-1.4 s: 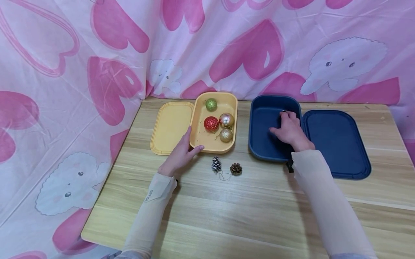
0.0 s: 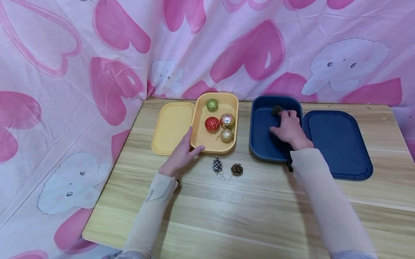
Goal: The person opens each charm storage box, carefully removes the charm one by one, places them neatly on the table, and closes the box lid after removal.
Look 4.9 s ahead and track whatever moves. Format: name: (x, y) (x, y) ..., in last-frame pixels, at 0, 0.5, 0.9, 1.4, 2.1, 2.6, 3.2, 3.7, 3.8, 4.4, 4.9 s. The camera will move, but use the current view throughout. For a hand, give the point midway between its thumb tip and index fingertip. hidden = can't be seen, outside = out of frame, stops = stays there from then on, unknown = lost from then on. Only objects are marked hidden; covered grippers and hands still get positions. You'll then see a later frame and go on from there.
large dark pine cone: (277, 111) (277, 111) (277, 111) (275, 112) (272, 114) (270, 119) (271, 121) (271, 119) (271, 119) (271, 114) (266, 113)
right hand: (278, 119) (280, 120) (279, 112) (275, 111) (274, 114) (271, 119) (272, 122) (271, 120) (270, 120) (270, 116) (265, 113)

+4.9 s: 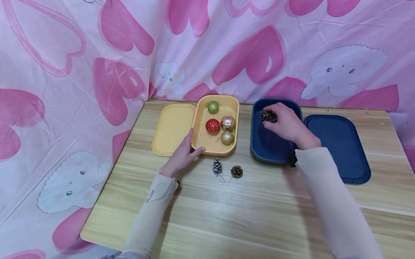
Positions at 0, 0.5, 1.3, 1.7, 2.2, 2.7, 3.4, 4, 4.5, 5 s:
large dark pine cone: (267, 116) (263, 116) (263, 129) (266, 136) (263, 146) (262, 154) (262, 165) (263, 172) (260, 174) (259, 174)
right hand: (266, 115) (262, 116) (262, 128) (266, 136) (263, 146) (263, 154) (264, 165) (265, 172) (262, 175) (260, 174)

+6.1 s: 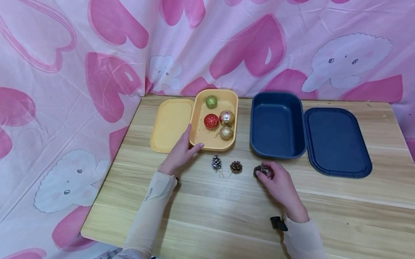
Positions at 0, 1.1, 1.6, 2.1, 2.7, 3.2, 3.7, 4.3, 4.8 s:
right hand: (261, 169) (259, 171) (259, 169) (257, 171) (257, 177) (259, 172) (261, 171) (263, 170) (278, 165)

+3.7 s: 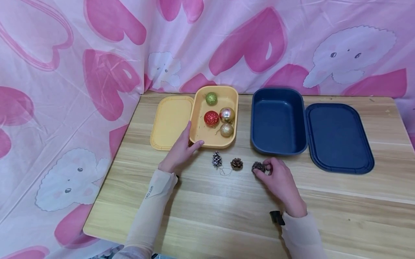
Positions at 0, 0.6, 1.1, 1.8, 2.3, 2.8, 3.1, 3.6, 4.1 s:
right hand: (262, 169) (264, 168) (279, 163) (294, 146) stops

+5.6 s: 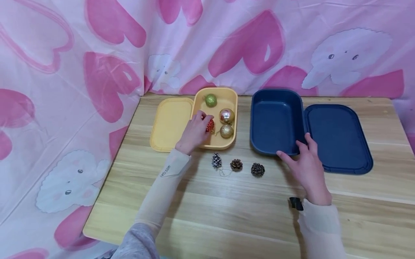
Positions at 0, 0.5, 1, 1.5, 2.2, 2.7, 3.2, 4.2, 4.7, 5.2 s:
red glitter ball ornament: (208, 125) (208, 125) (203, 127) (200, 137) (198, 145) (200, 157) (202, 170) (206, 183) stops
left hand: (211, 125) (212, 125) (208, 125) (204, 135) (201, 143) (201, 155) (205, 167) (208, 179) stops

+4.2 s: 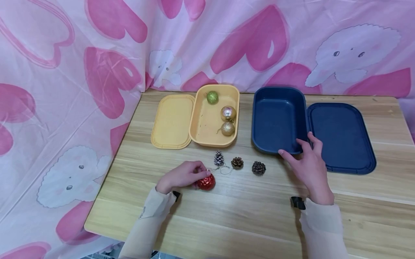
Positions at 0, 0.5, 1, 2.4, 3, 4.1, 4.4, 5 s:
left hand: (209, 177) (211, 177) (212, 176) (209, 170) (207, 169) (202, 153) (204, 143) (220, 129)
right hand: (293, 146) (293, 146) (293, 146) (293, 147) (296, 143) (310, 142) (310, 141) (302, 147)

